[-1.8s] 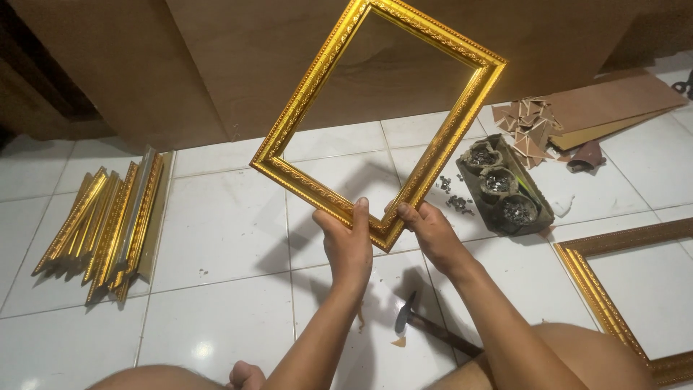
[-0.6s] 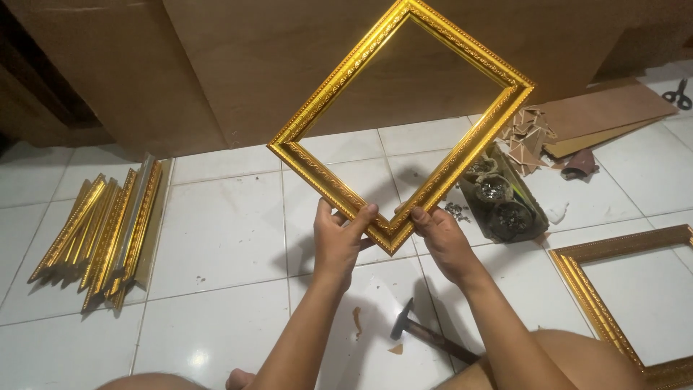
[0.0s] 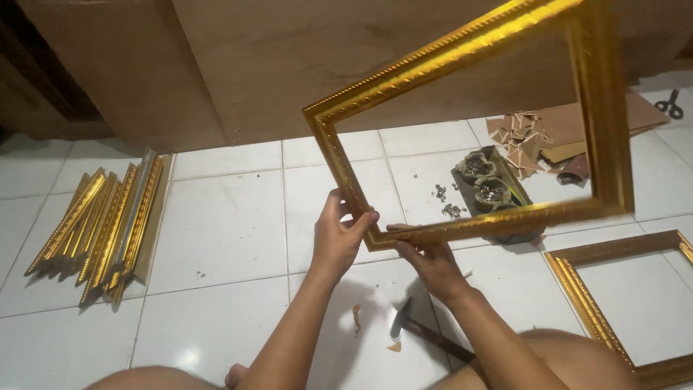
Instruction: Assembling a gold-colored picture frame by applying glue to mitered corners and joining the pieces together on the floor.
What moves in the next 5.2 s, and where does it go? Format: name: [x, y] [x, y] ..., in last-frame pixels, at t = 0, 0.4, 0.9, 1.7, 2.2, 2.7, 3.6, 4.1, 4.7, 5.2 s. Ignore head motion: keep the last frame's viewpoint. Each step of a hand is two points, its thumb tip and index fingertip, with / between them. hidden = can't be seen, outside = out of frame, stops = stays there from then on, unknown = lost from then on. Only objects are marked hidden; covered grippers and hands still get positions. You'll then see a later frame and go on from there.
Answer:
ornate gold picture frame: [468, 135] [499, 221] [509, 240] [484, 231] [487, 231] [485, 232] [484, 230] [483, 230] [476, 226] [494, 225]
small white glue bottle: hidden [432, 238] [432, 238] [405, 238] [401, 240] [399, 242] [399, 242] [425, 225] [432, 241] hidden
left hand: [380, 210]/[352, 190] [376, 229]/[356, 185] [389, 242]/[367, 202] [381, 237]/[355, 200] [383, 238]/[357, 201] [382, 239]/[354, 201] [383, 239]/[356, 202] [382, 241]/[356, 206] [380, 240]/[354, 206] [389, 239]/[363, 205]
right hand: [388, 237]/[387, 228] [393, 262]/[385, 238] [437, 238]/[459, 213] [406, 246]/[400, 237] [409, 248]/[401, 237] [411, 250]/[399, 240] [412, 246]/[400, 238] [430, 233]/[426, 221] [433, 249]/[444, 221] [428, 275]/[413, 256]

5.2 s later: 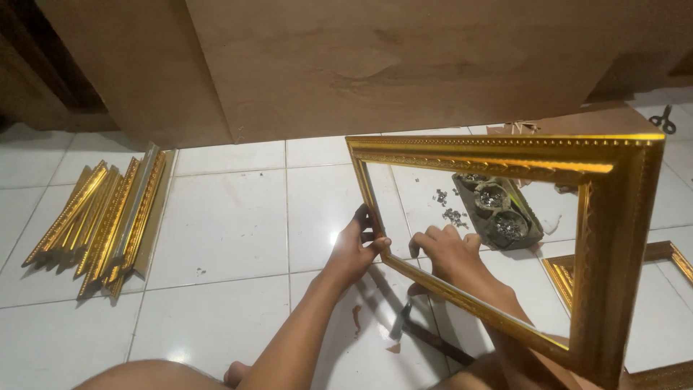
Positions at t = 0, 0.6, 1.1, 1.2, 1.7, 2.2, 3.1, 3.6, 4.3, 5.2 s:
ornate gold picture frame: [496, 230] [439, 118] [416, 125] [412, 126] [403, 134] [402, 134] [400, 137] [404, 132] [404, 134] [395, 152]
left hand: [392, 241]/[367, 207] [392, 214]/[362, 201] [385, 211]/[357, 211] [385, 210]/[357, 210] [380, 206]/[355, 208] [376, 206]/[354, 206] [384, 209]/[357, 203] [380, 210]/[356, 203] [382, 211]/[354, 207] [307, 177]/[314, 174]
right hand: [429, 277]/[414, 259] [418, 222]/[425, 246] [416, 212]/[418, 234] [415, 211]/[418, 232] [413, 209]/[402, 220] [411, 212]/[401, 224] [411, 210]/[399, 225] [410, 210]/[401, 224] [410, 213]/[403, 228] [453, 200]/[449, 215]

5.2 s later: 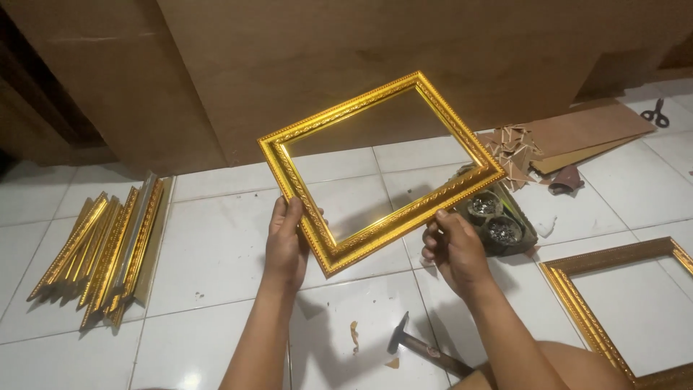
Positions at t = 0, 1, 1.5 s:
ornate gold picture frame: [379, 168] [344, 163] [365, 163]
left hand: [294, 198]/[302, 194] [272, 196]/[298, 195] [284, 200]/[268, 211]
right hand: [439, 211]/[436, 225] [429, 210]/[408, 208] [422, 209]/[408, 210]

